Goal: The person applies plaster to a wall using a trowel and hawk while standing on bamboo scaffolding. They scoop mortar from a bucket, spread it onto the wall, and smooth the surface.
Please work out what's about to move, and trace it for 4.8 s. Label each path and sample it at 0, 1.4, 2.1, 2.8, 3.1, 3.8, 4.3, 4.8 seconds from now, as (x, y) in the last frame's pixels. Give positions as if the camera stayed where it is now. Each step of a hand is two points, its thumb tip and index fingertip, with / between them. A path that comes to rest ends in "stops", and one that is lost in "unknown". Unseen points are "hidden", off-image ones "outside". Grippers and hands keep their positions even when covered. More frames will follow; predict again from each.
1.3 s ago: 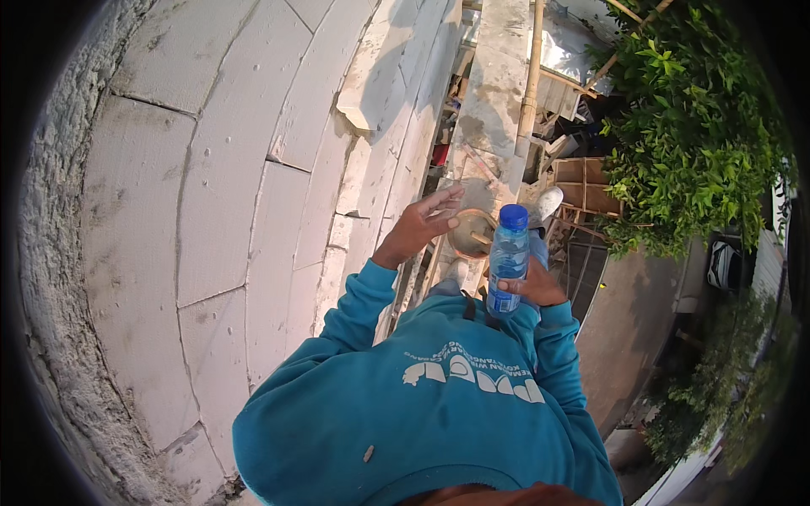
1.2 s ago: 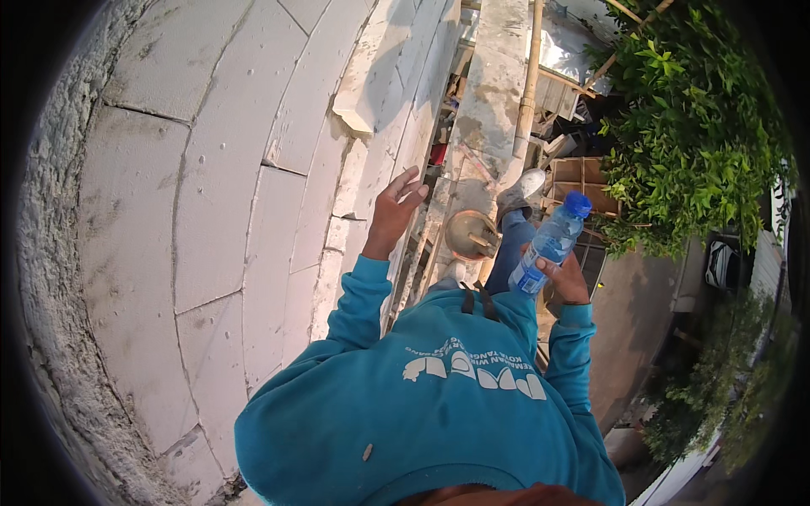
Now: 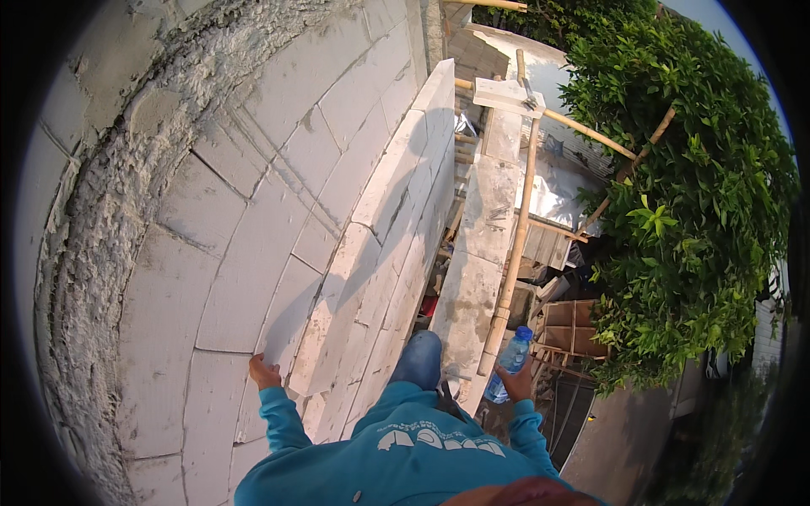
plastic water bottle with blue cap: (509, 364) (540, 250) (547, 163) (544, 133) (547, 116) (525, 45) outside outside
left hand: (257, 353)/(258, 352) (342, 307)/(337, 314) (439, 138)/(434, 152) (459, 39)/(446, 38) (444, 3)/(430, 3) outside outside outside
right hand: (497, 368)/(519, 353) (528, 259)/(555, 260) (538, 174)/(561, 181) (537, 144)/(557, 150) (541, 125)/(560, 134) (524, 57)/(533, 56) outside outside

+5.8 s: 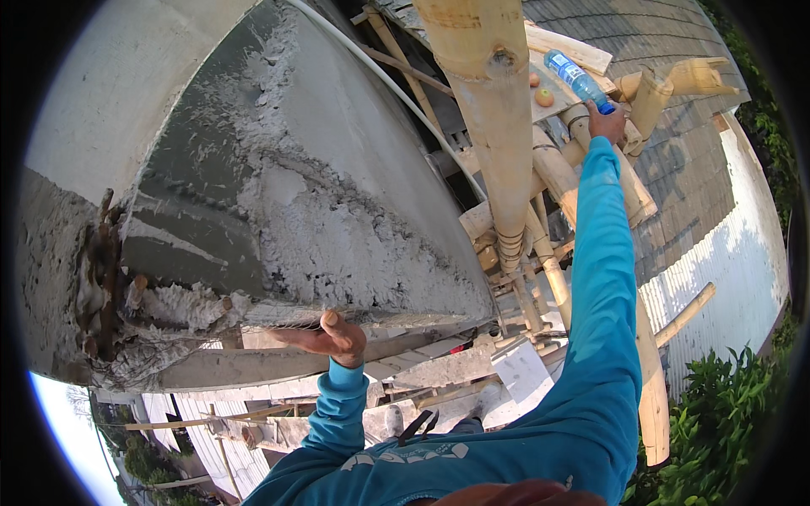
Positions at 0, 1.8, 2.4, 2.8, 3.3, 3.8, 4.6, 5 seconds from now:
plastic water bottle with blue cap: (578, 82) (593, 94) (586, 94) (586, 94) (586, 94) (586, 94) (586, 94) hidden
small red and yellow fruit: (544, 97) (544, 97) (544, 97) (544, 97) (544, 97) (527, 150) (426, 373) (307, 445)
left hand: (323, 322)/(262, 323) (366, 284)/(267, 284) (347, 270)/(258, 265) (351, 281)/(259, 285) (330, 301)/(263, 304) (333, 314)/(266, 319) (351, 300)/(272, 288) (309, 442)/(318, 430)
right hand: (586, 101)/(610, 103) (577, 108)/(581, 107) (607, 150)/(608, 141) (599, 162)/(604, 151) (553, 109)/(566, 103) (539, 95)/(552, 86) (478, 365)/(458, 308) (319, 441)/(317, 424)

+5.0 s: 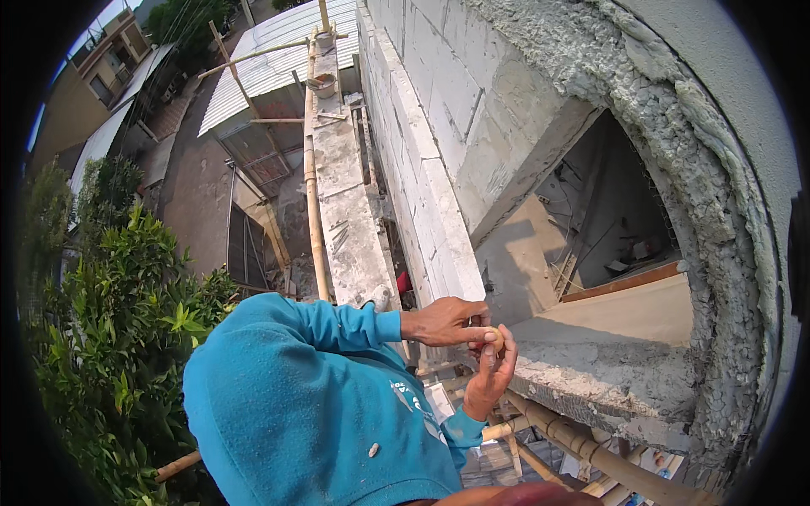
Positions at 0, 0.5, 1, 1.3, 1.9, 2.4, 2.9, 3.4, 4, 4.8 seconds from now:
small red and yellow fruit: (492, 339) (409, 248) (375, 199) (364, 180) (348, 165) (331, 150) (314, 134) (323, 102) (277, 192) (282, 159)
yellowish fruit half: hidden hidden hidden hidden hidden (356, 145) (349, 116) (348, 91) outside hidden
left hand: (491, 334)/(484, 321) (409, 242)/(398, 264) (382, 190)/(385, 215) (371, 171)/(367, 204) (352, 156)/(356, 181) (314, 138)/(341, 161) (302, 126)/(322, 142) (315, 96)/(332, 108) (269, 190)/(279, 203) (276, 157)/(284, 167)
right hand: (491, 346)/(500, 330) (401, 253)/(410, 239) (379, 199)/(372, 201) (371, 172)/(366, 183) (351, 161)/(349, 173) (361, 138)/(345, 145) (348, 106)/(341, 114) (345, 89)/(352, 85) outside outside

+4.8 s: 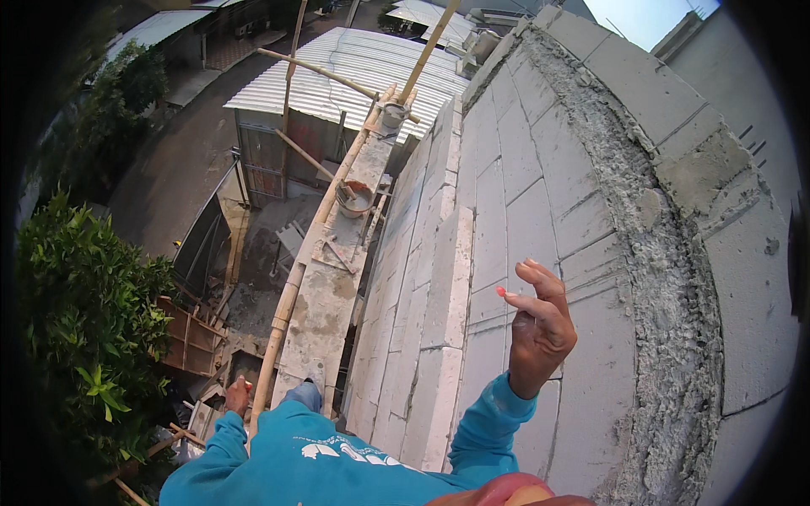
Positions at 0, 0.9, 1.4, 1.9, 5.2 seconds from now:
small red and yellow fruit: (247, 385) (465, 219) (753, 146) (763, 153) hidden
left hand: (240, 375)/(248, 390) (464, 216)/(463, 192) (452, 230)/(447, 215) (405, 231)/(397, 221) (296, 204)/(295, 207)
right hand: (530, 310)/(523, 308) (460, 230)/(476, 199) (739, 138)/(759, 145) (760, 148)/(771, 157) (580, 107)/(590, 111)

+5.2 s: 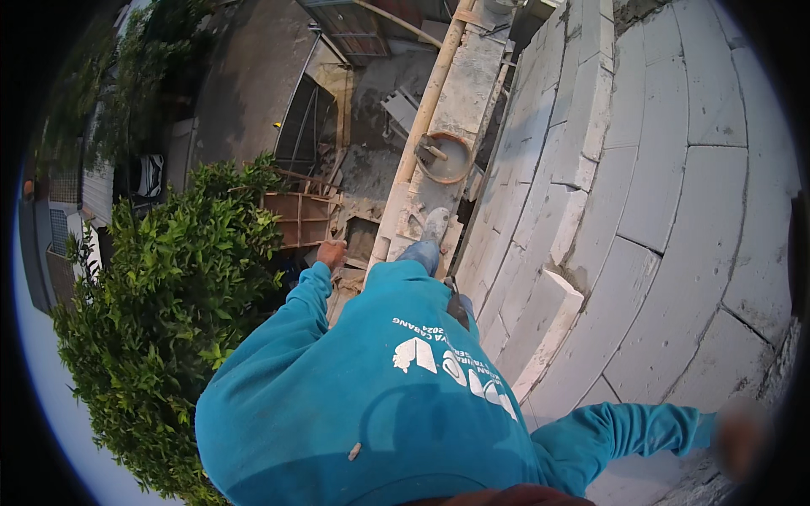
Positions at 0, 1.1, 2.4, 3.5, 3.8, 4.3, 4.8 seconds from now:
left hand: (345, 243)/(345, 244) (393, 77)/(392, 82) (419, 7)/(414, 17) outside outside outside outside

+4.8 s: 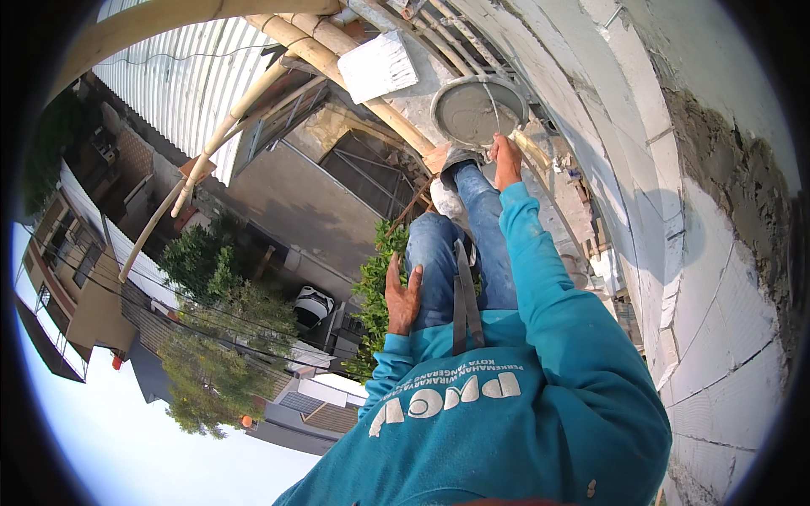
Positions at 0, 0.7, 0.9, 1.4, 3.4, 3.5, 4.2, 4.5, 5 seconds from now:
grey mortar bucket with trowel: (478, 111) (524, 186) (512, 194) (505, 186) hidden hidden hidden hidden hidden
white lightweight concrete block: (377, 67) (377, 67) (377, 67) (377, 67) (422, 38) (426, 33) outside outside outside
left hand: (420, 268)/(396, 255) (426, 183)/(403, 160) (424, 178)/(405, 156) (430, 165)/(411, 145) (375, 59)/(380, 63) (381, 42)/(384, 47) outside outside outside
right hand: (495, 135)/(493, 147) (536, 208)/(533, 215) (525, 223)/(519, 231) (513, 204)/(504, 209) (491, 30)/(471, 33) (496, 24)/(475, 26) outside outside outside

